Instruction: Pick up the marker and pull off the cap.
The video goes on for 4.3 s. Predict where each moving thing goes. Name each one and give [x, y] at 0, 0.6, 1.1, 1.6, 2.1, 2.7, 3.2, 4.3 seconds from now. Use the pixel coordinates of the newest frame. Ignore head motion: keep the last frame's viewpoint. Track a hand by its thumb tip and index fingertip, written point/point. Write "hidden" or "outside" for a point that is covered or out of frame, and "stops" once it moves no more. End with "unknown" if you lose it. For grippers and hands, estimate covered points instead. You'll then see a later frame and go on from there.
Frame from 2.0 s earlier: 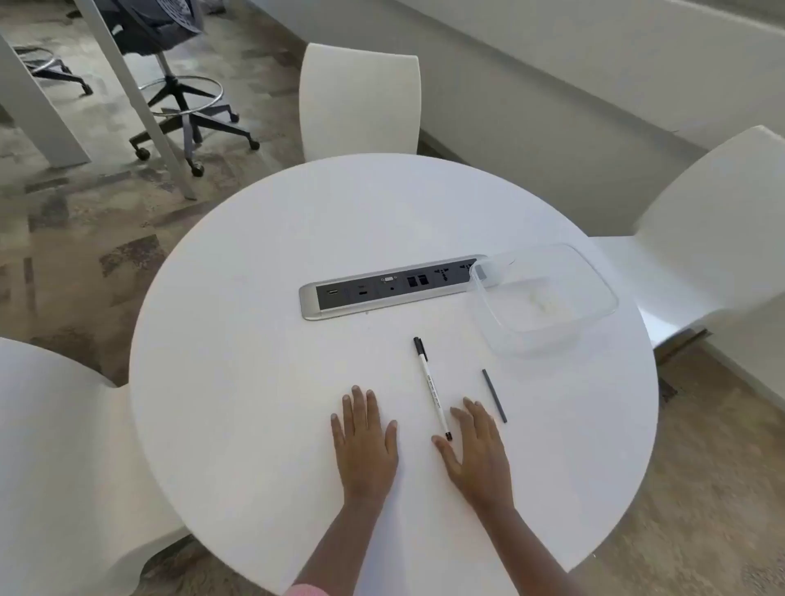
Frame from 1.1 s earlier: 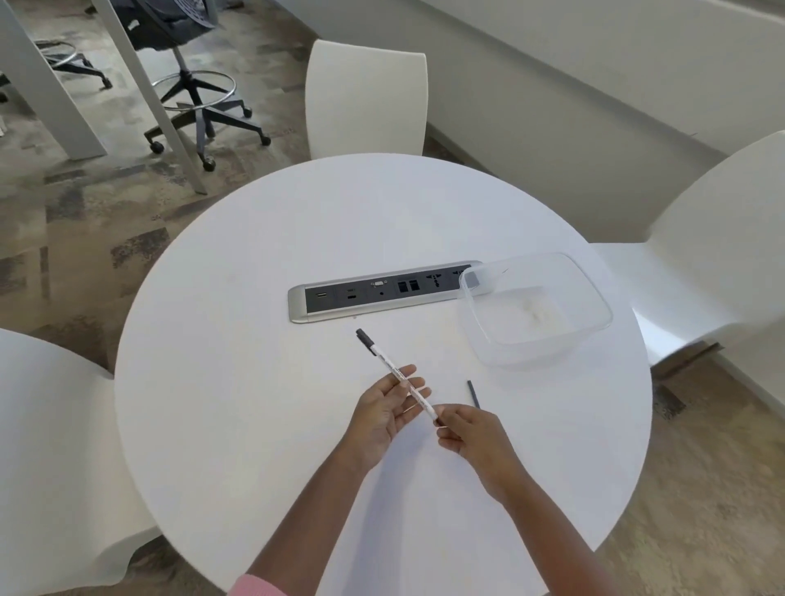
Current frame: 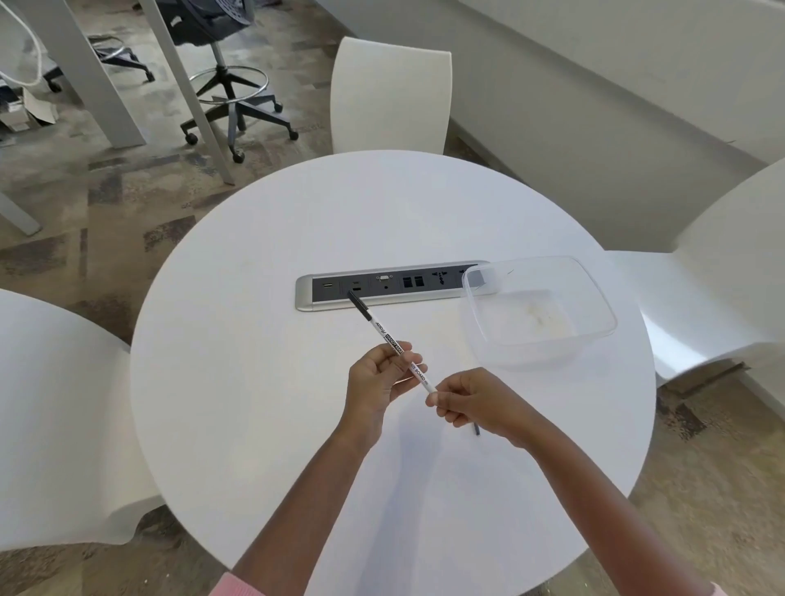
white marker with black cap: [392, 344] [385, 331] [374, 339] [374, 338] [379, 339] [375, 314] [380, 303] [377, 326]
short black end cap: hidden hidden [434, 365] hidden hidden hidden hidden [447, 340]
left hand: [411, 354]/[412, 347] [411, 343]/[415, 338] [397, 338]/[396, 338] [406, 337]/[407, 336] [413, 334]/[415, 330] [410, 316]/[411, 317] [413, 316]/[422, 307] [410, 323]/[409, 319]
right hand: [427, 397]/[427, 409] [449, 367]/[438, 381] [444, 351]/[430, 381] [442, 343]/[451, 372] [457, 324]/[455, 367] [431, 336]/[425, 359] [435, 348]/[450, 371] [452, 312]/[453, 361]

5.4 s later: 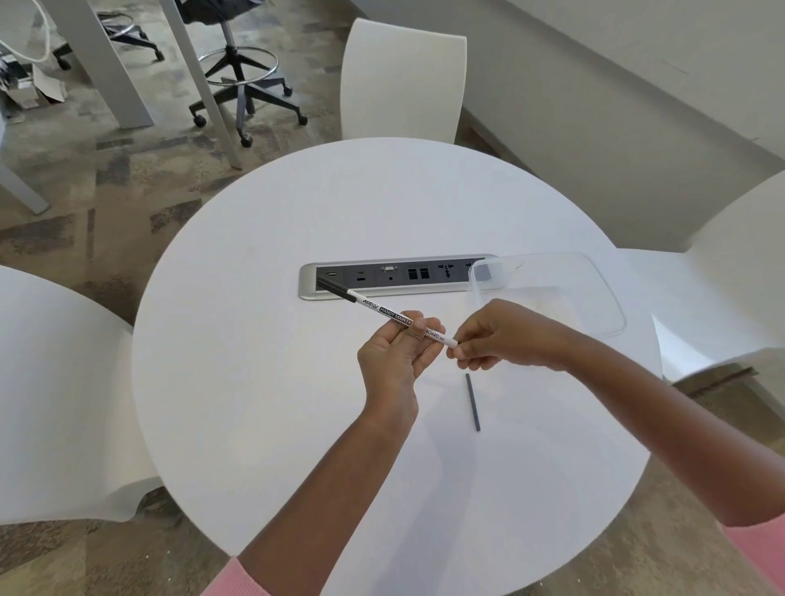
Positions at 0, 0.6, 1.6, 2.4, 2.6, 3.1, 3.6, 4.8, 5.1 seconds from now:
white marker with black cap: [390, 315] [367, 310] [372, 315] [373, 326] [370, 327] [371, 329] [371, 329] [367, 331] [373, 338]
short black end cap: hidden hidden hidden hidden hidden [445, 347] hidden [442, 351] [445, 364]
left hand: [423, 317]/[424, 315] [409, 303]/[408, 299] [411, 315]/[411, 314] [396, 320]/[404, 307] [380, 322]/[389, 316] [379, 326]/[384, 322] [382, 323]/[388, 321] [376, 327]/[380, 323] [381, 335]/[386, 331]
right hand: [451, 352]/[449, 360] [462, 326]/[459, 328] [458, 339]/[446, 348] [444, 330]/[448, 359] [441, 337]/[449, 366] [441, 347]/[453, 358] [436, 335]/[433, 379] [435, 367]/[436, 358] [440, 347]/[429, 372]

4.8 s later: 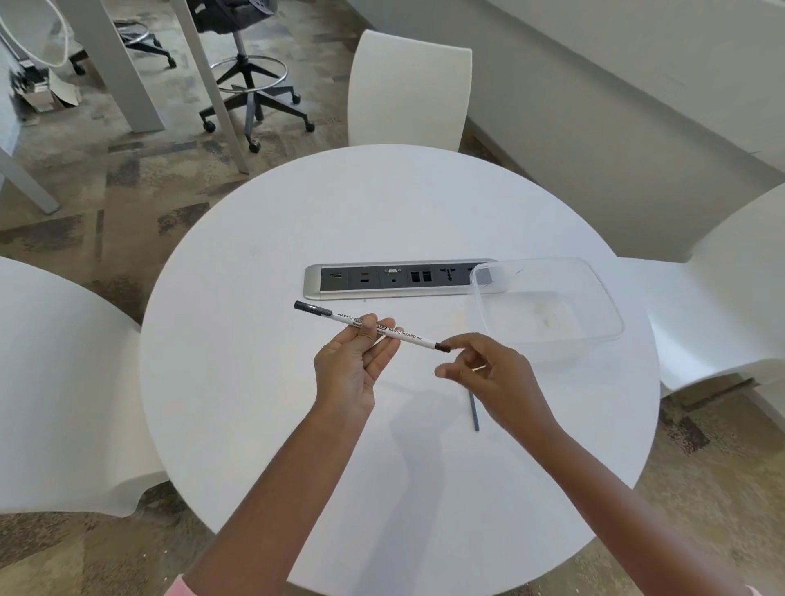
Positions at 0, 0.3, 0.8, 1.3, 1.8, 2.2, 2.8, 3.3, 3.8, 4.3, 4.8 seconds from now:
white marker with black cap: [370, 327] [376, 334] [372, 335] [373, 335] [373, 313] [373, 318] [370, 328] [369, 330] [371, 325] [332, 315] [345, 319]
short black end cap: [443, 348] [446, 361] hidden hidden hidden hidden hidden hidden hidden [443, 358] [455, 367]
left hand: [379, 324]/[383, 319] [384, 332]/[389, 327] [383, 335]/[387, 329] [383, 335]/[387, 328] [406, 333]/[415, 317] [413, 335]/[417, 329] [412, 341]/[413, 335] [409, 343]/[410, 338] [411, 345]/[414, 339] [382, 329]/[379, 320] [384, 331]/[386, 327]
right hand: [436, 363]/[437, 355] [441, 344]/[429, 368] [436, 365]/[436, 370] [439, 365]/[440, 367] [431, 353]/[425, 363] [438, 358]/[435, 365] [436, 366]/[437, 369] [434, 360]/[433, 369] [429, 362]/[421, 380] [455, 373]/[454, 390] [464, 380]/[464, 401]

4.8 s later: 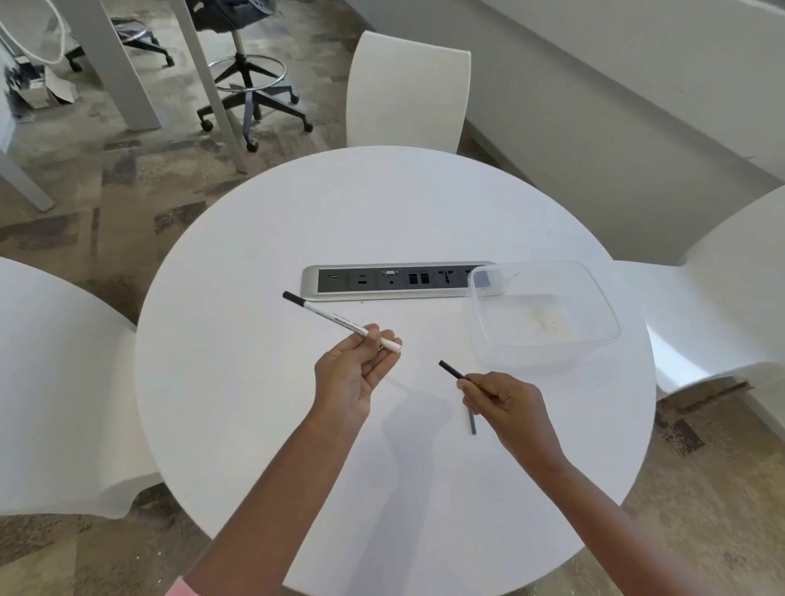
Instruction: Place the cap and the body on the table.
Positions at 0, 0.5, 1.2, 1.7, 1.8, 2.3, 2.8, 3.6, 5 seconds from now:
white marker with black cap: [342, 322] [361, 349] [361, 365] [395, 372] [405, 376] [440, 366] [427, 374] [428, 385] [450, 364]
short black end cap: [453, 370] [447, 391] [445, 393] hidden hidden hidden hidden hidden [444, 396]
left hand: [381, 334]/[384, 329] [389, 356]/[395, 355] [388, 373]/[394, 373] [408, 389]/[422, 391] [413, 394]/[423, 401] [390, 404]/[370, 373] [383, 411]/[362, 414] [375, 406]/[356, 393] [371, 417]/[358, 396]
right hand: [461, 383]/[461, 404] [458, 398]/[452, 407] [451, 402]/[456, 406] [415, 366]/[397, 391] [406, 369]/[394, 392] [426, 376]/[421, 385] [418, 384]/[419, 387] [422, 385]/[420, 391] [440, 360]/[434, 368]

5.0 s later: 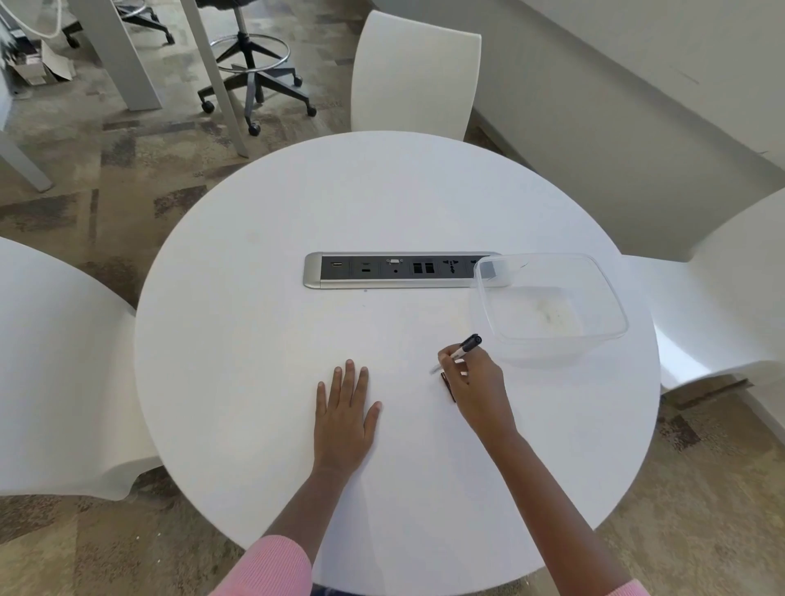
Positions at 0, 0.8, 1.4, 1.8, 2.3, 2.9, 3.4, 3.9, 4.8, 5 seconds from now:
white marker with black cap: [455, 355] [448, 358] [481, 324] [426, 388] [408, 382] [408, 376] stops
thin gray ink refill: hidden [415, 376] [446, 365] [446, 365] [446, 365] [441, 366] [442, 368] [444, 350] [515, 345] [515, 345]
left hand: [373, 407]/[359, 385] [371, 389]/[359, 390] [371, 388]/[359, 391] [371, 389]/[358, 388] [371, 390]/[358, 388] [372, 399]/[358, 386] [370, 407]/[359, 386] stops
right hand: [445, 351]/[439, 359] [440, 357]/[436, 358] [469, 321]/[463, 329] [415, 379]/[426, 378] [400, 373]/[410, 371] [433, 366]/[425, 362] [442, 382]/[431, 380] [450, 367]/[436, 362] [535, 314]/[529, 311] [523, 333]/[514, 329]

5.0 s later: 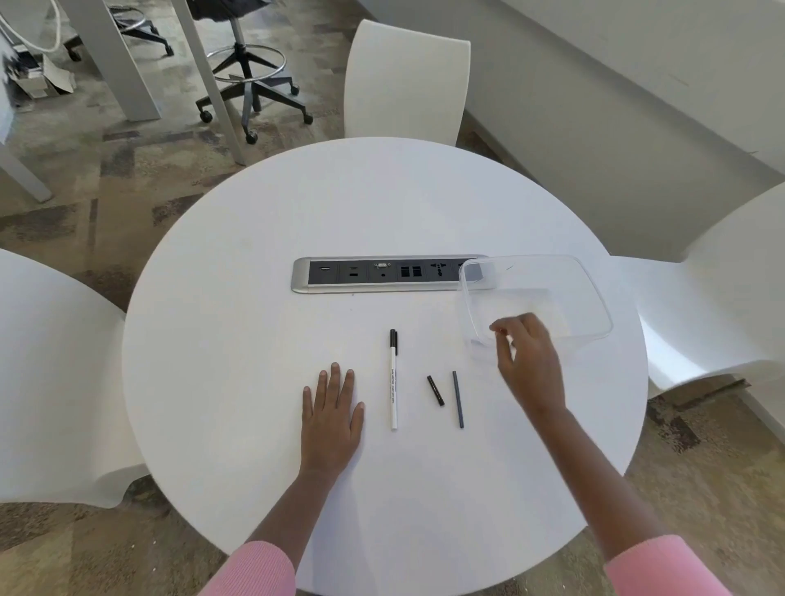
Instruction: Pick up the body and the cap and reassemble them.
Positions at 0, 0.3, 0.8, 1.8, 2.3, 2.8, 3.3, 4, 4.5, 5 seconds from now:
white marker with black cap: [394, 379] [394, 379] [394, 379] [388, 350] [385, 354] [377, 360] [384, 362] [378, 362] [362, 370] [357, 369]
short black end cap: [435, 391] [435, 391] [435, 391] [435, 391] [435, 391] [435, 391] [435, 391] [435, 391] [435, 386] [431, 367]
thin gray ink refill: [457, 399] [457, 399] [458, 387] [455, 359] [457, 355] [440, 370] [441, 354] hidden hidden hidden
left hand: [358, 410]/[348, 389] [356, 413]/[347, 380] [372, 406]/[359, 383] [402, 349]/[402, 353] [400, 349]/[398, 351] [395, 355]/[393, 356] [402, 358]/[398, 359] [394, 353]/[394, 358] [381, 361]/[380, 365] [376, 360]/[378, 364]
right hand: [506, 334]/[497, 331] [468, 391]/[463, 388] [465, 397]/[464, 394] [449, 360]/[455, 356] [455, 353]/[463, 348] [441, 366]/[440, 362] [439, 347]/[444, 331] [440, 367]/[430, 339] [440, 397]/[447, 394] [446, 367]/[441, 367]

